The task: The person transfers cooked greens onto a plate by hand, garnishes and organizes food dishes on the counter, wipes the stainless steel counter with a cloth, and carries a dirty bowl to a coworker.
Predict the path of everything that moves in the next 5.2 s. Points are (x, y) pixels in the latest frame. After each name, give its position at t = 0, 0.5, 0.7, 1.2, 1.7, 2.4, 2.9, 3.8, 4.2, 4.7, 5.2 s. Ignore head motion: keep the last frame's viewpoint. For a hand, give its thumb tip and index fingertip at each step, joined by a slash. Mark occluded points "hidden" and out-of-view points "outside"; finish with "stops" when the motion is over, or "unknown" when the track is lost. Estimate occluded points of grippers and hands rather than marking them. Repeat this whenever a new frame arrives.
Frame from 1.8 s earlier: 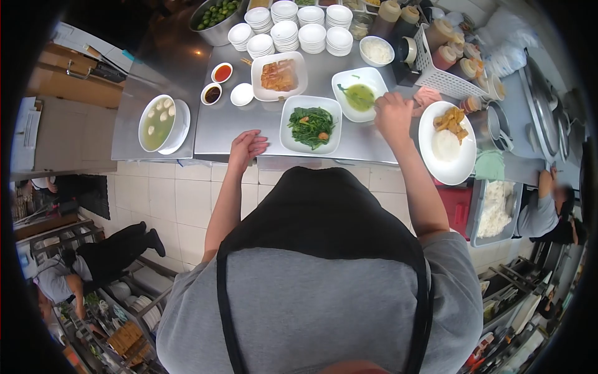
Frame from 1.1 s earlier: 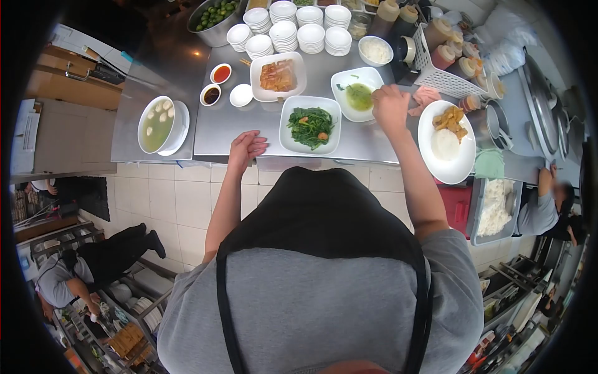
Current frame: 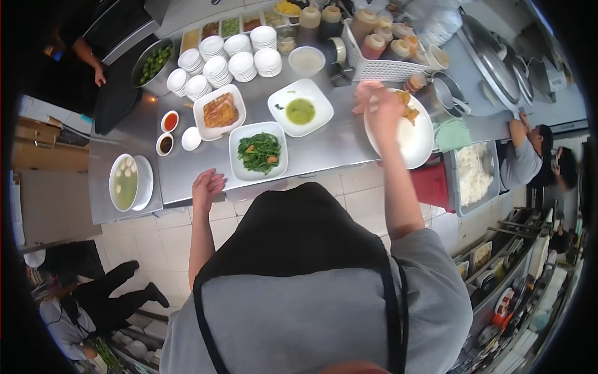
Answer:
square white plate of cooked greens: (259, 151) (259, 151) (259, 151) (259, 151) (258, 153) (241, 156) (236, 171) stops
pink cloth: (363, 94) (363, 94) (363, 94) (363, 94) (364, 91) (319, 127) (271, 167) (266, 165) (268, 164) (263, 164) (346, 87)
metal tongs: (388, 103) (446, 90) (466, 92) hidden hidden hidden hidden hidden hidden hidden hidden
left hand: (208, 171)/(214, 167) (215, 173)/(220, 171) (215, 175)/(218, 174) (215, 177)/(219, 175) (240, 167)/(241, 160) (212, 178)/(217, 162) (209, 190)/(213, 176) (211, 195)/(215, 182) (212, 191)/(216, 179) (211, 191)/(214, 180) (215, 191)/(219, 181)
right hand: (364, 95)/(368, 85) (450, 96)/(453, 97) (470, 95)/(472, 95) (458, 78)/(458, 71) (373, 81)/(375, 81) (330, 92)/(327, 89) (246, 144)/(242, 141) (230, 142)/(225, 135) (238, 143)/(237, 141) (272, 169)/(265, 167) (342, 81)/(341, 79)

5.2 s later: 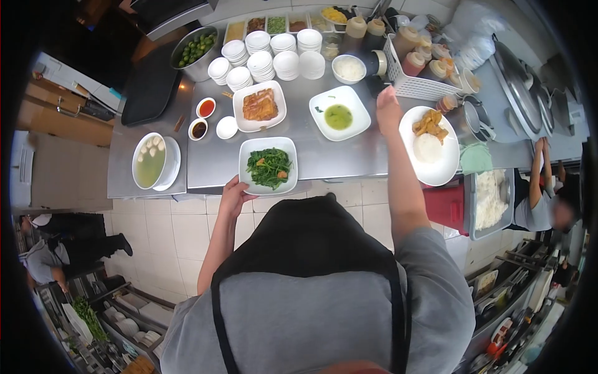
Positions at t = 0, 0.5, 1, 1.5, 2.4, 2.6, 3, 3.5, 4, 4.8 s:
square white plate of cooked greens: (268, 165) (273, 165) (288, 155) (299, 143) stops
pink cloth: (386, 99) (375, 116) (380, 115) (379, 138) stops
pinch of chopped green onion: hidden hidden hidden hidden hidden hidden (278, 27) (168, 71) (152, 168) (152, 168)
left hand: (246, 182)/(251, 173) (251, 180)/(256, 172) (267, 171)/(272, 162) (250, 174)/(254, 168) (229, 250)/(229, 251) (235, 247)/(234, 245) (224, 230)/(224, 230) (216, 250)/(218, 252) (230, 276)/(231, 275) (222, 240)/(223, 239)
right hand: (382, 93)/(381, 91) (367, 120)/(366, 118) (372, 126)/(379, 121) (370, 111)/(371, 103) (269, 25)/(271, 26) (271, 22)/(273, 24) (276, 17)/(274, 16) (165, 67)/(165, 66) (136, 152)/(138, 150) (250, 23)/(252, 22)

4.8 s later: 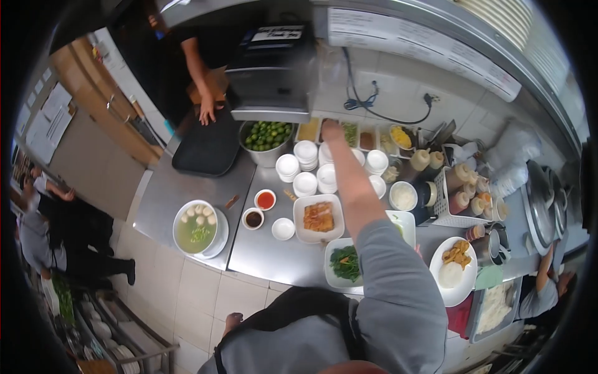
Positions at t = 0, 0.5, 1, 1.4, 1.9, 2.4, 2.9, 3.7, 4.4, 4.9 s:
paper order ticket: (414, 38) (414, 38) hidden hidden hidden hidden (429, 47) hidden hidden hidden
pinch of brown fried garnish: hidden (332, 127) (280, 141) (196, 228) hidden hidden hidden hidden hidden hidden
left hand: (241, 313)/(242, 313) (243, 312)/(242, 313) (232, 312)/(232, 313) (225, 330)/(226, 330) (225, 315)/(226, 313) (342, 209)/(342, 198) (430, 91)/(437, 86) (438, 301)/(432, 298) (433, 277)/(429, 275) (376, 299)/(377, 290)
right hand: (325, 124)/(326, 123) (330, 126)/(333, 125) (283, 130)/(282, 127) (192, 214)/(191, 211) (234, 263)/(218, 262) (399, 339)/(400, 339) (392, 360)/(397, 358) (419, 311)/(419, 312) (384, 296)/(388, 291) (299, 286)/(298, 279)

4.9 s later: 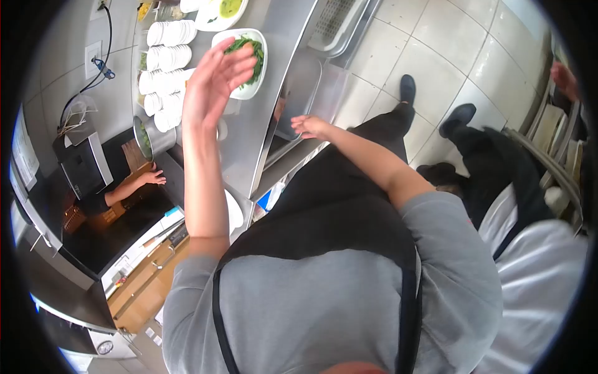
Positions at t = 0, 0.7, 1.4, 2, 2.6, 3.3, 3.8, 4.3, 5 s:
round white plate of rice and curry: outside outside outside outside (164, 19) (169, 9) (160, 15) (159, 6) (124, 67)
wooden clothespin: hidden (309, 93) hidden outside outside outside outside outside outside
left hand: (219, 50)/(234, 38) (205, 118)/(222, 105) outside outside (175, 72)/(178, 59) (185, 56)/(188, 44) (184, 55)/(187, 46) (187, 43)/(187, 36) (169, 100)/(169, 90)
right hand: (295, 125)/(291, 121) (317, 84)/(325, 85) unknown

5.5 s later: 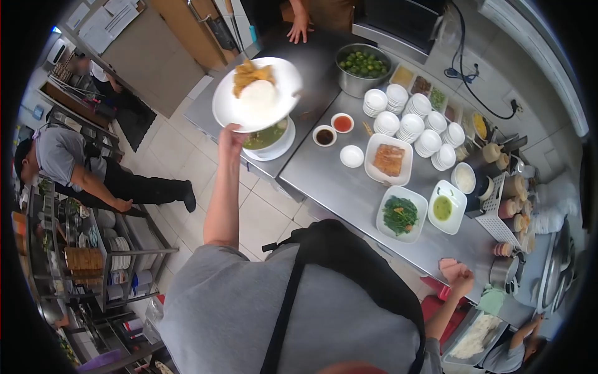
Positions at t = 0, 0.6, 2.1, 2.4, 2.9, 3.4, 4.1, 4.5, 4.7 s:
pink cloth: (452, 270) (448, 269) (469, 261) (467, 257) (469, 258) (453, 262) (428, 267) (474, 279) (464, 266)
round white plate of rice and curry: (257, 95) (231, 105) (318, 37) stops
wooden clothespin: (298, 93) (256, 87) hidden hidden hidden hidden hidden hidden hidden
left hand: (237, 122)/(239, 115) (224, 118)/(224, 116) (559, 86)/(554, 79) (564, 83)/(560, 72) unknown
right hand: (463, 273)/(466, 270) (460, 270)/(464, 268) (472, 250)/(476, 248) (471, 247)/(476, 241) (478, 246)/(483, 239) unknown

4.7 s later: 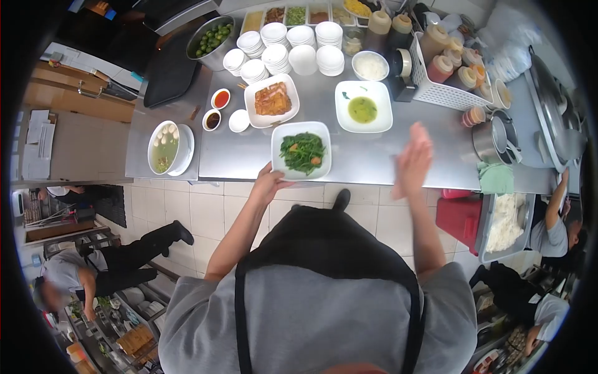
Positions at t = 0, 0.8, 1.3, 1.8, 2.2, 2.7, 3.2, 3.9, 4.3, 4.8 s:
square white plate of cooked greens: (302, 151) (207, 213) (197, 231) (198, 216) (273, 175) (310, 152) (326, 126) (327, 107) stops
square white bowl with green broth: (363, 107) (363, 107) (363, 107) (363, 107) (363, 107) (363, 107) (398, 124) (409, 128) stops
pink cloth: (411, 159) (250, 199) (208, 163) (203, 170) (395, 161) (459, 155) stops
left hand: (282, 172)/(285, 159) (201, 236)/(201, 224) (195, 254)/(194, 243) (193, 241)/(193, 229) (253, 198)/(256, 184) (293, 173)/(293, 159) (311, 147)/(312, 135) (278, 157)/(284, 154) (223, 150)/(228, 146) (216, 71)/(216, 69)
right hand: (397, 154)/(418, 137) (262, 196)/(251, 184) (204, 157)/(197, 150) (217, 188)/(204, 173) (394, 158)/(396, 141) (402, 118)/(406, 110) (419, 139)/(415, 127) (404, 96)/(405, 88) (275, 54)/(275, 54) (267, 54)/(269, 52)

